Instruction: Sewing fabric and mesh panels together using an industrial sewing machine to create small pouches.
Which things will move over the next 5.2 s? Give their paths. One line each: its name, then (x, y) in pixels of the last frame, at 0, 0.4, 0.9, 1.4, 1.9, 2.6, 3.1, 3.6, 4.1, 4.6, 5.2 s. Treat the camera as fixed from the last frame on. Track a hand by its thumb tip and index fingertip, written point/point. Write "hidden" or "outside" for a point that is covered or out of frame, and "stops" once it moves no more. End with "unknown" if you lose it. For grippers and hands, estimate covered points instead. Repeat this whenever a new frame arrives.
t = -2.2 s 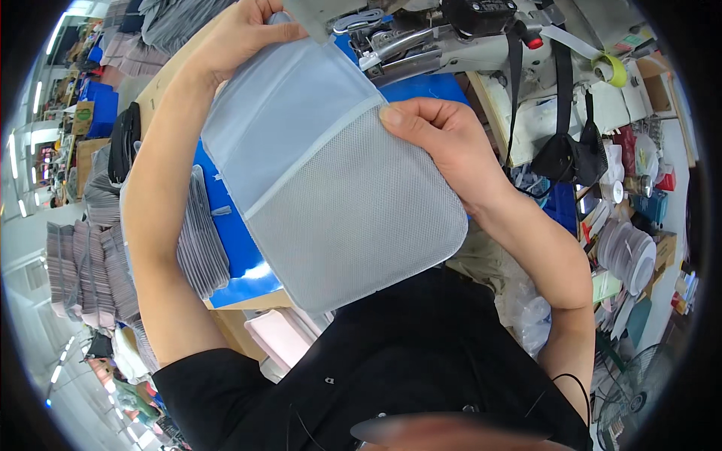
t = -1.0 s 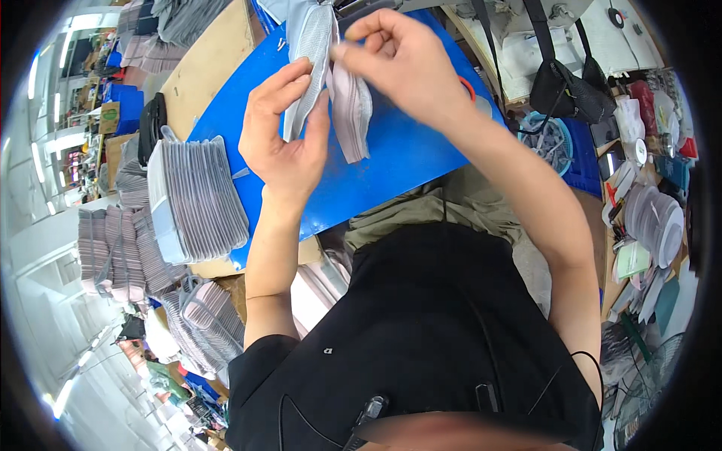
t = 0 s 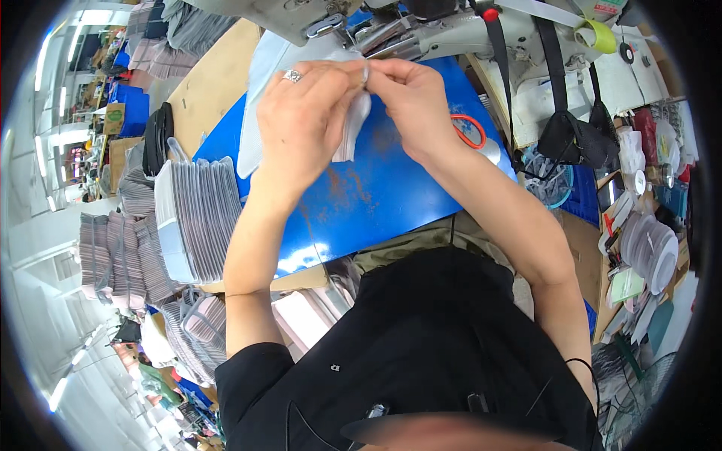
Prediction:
gray mesh and pink fabric pouch: (299, 85) (315, 85) (272, 102) (325, 100) (325, 100) (313, 113) (345, 95) (336, 118) (313, 89) (313, 104) (297, 150)
left hand: (351, 98)/(358, 86) (350, 141)/(338, 133) (354, 148)/(354, 150) (292, 120)/(334, 74) (258, 94)/(325, 73) (337, 119)/(352, 74) (395, 144)/(370, 94) (390, 158)/(399, 152) (354, 95)/(365, 83) (338, 139)/(339, 96) (400, 155)/(416, 138)
right hand: (360, 75)/(356, 75) (354, 61)/(350, 67) (349, 91)/(356, 79) (365, 92)/(355, 76) (364, 87)/(355, 71) (362, 81)/(357, 68) (392, 135)/(386, 105) (401, 145)/(392, 132) (359, 75)/(356, 71) (350, 66)/(353, 63) (356, 82)/(354, 82)

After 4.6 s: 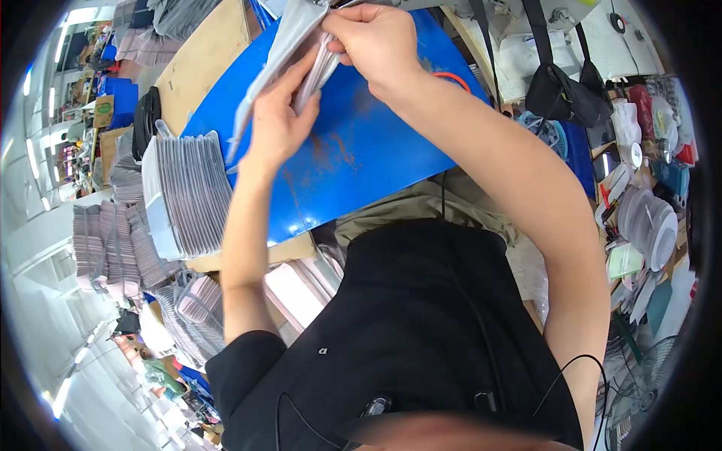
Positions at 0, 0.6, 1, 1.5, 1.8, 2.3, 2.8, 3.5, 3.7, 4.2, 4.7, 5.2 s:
gray mesh and pink fabric pouch: (288, 62) (269, 103) (285, 89) (266, 104) (273, 106) (262, 111) (294, 104) (325, 94) (325, 105) (286, 79) (258, 46) (279, 66)
left hand: (315, 96)/(314, 53) (373, 98)/(388, 80) (258, 68)/(303, 18) (239, 53)/(292, 30) (240, 51)/(291, 26) (253, 44)/(290, 17) (310, 64)/(316, 27) (404, 151)/(383, 103) (397, 177)/(401, 148) (372, 132)/(375, 115) (318, 55)/(331, 35) (251, 89)/(294, 40)
right hand: (323, 22)/(327, 21) (329, 36)/(328, 38) (324, 41)/(319, 29) (333, 40)/(326, 21) (354, 58)/(342, 33) (341, 42)/(333, 29) (339, 38)/(334, 26) (410, 137)/(395, 103) (411, 157)/(399, 134) (381, 105)/(367, 91) (337, 31)/(330, 25) (314, 37)/(324, 21)

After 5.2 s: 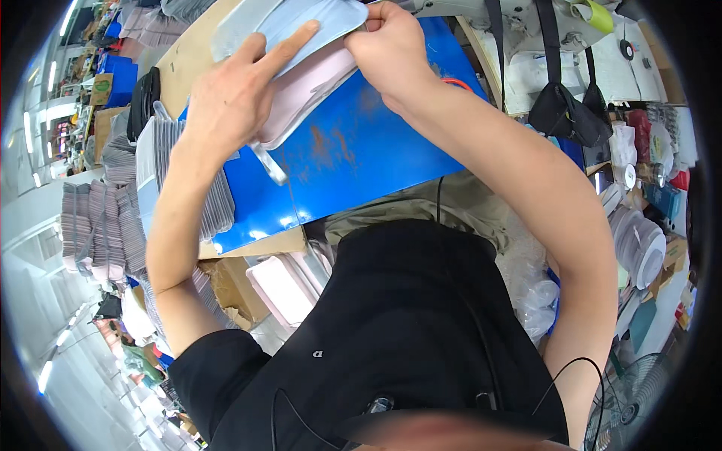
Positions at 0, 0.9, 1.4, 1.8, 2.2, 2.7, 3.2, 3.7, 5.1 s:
gray mesh and pink fabric pouch: (293, 56) (272, 73) (278, 74) (284, 72) (346, 73) (324, 86) (333, 93) (335, 96) (288, 43)
left hand: (262, 76)/(314, 31) (266, 30)/(322, 2) (334, 61)/(341, 25) (357, 47)/(348, 28) (363, 112)/(348, 49) (333, 98)/(323, 78) (342, 97)/(334, 75) (332, 96)/(326, 75) (344, 48)/(354, 24)
right hand: (332, 31)/(343, 16) (350, 24)/(351, 21) (357, 27)/(355, 21) (354, 26)/(350, 23) (411, 126)/(415, 84) (361, 124)/(358, 101) (405, 145)/(392, 125) (375, 151)/(366, 130) (355, 31)/(348, 27)

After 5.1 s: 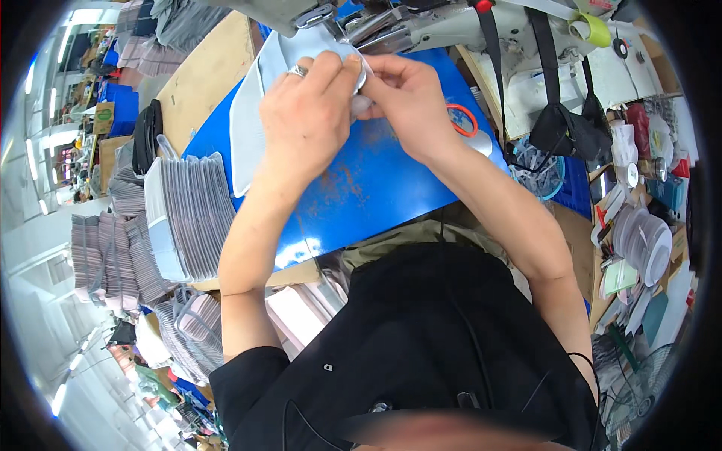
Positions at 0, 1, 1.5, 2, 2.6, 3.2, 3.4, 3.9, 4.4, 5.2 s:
gray mesh and pink fabric pouch: (288, 90) (279, 115) (246, 118) (226, 148) (306, 164) (345, 132) (347, 143) (318, 136) (307, 135) (298, 123)
left hand: (344, 91)/(352, 65) (287, 107)/(331, 75) (277, 88)/(324, 58) (303, 97)/(331, 57) (355, 100)/(344, 66) (293, 126)/(266, 115) (292, 150)/(281, 138) (242, 141)/(234, 124) (228, 138)/(228, 119) (244, 165)/(224, 143)
right hand: (354, 73)/(346, 68) (352, 77)/(353, 58) (347, 69)/(346, 59) (347, 63)/(348, 59) (357, 66)/(351, 60) (375, 126)/(381, 94) (385, 117)/(370, 99) (370, 69)/(343, 62) (456, 22)/(450, 30) (403, 132)/(379, 115)

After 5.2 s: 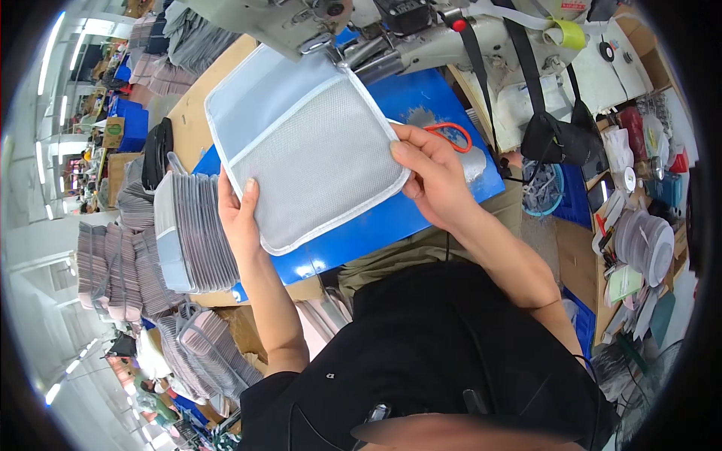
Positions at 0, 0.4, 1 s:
gray mesh and pink fabric pouch: (302, 141) (281, 106) (284, 96)
left hand: (253, 179)/(234, 159) (229, 131)/(221, 115) (242, 133)/(230, 116)
right hand: (397, 146)/(375, 133) (381, 83)/(369, 78) unknown

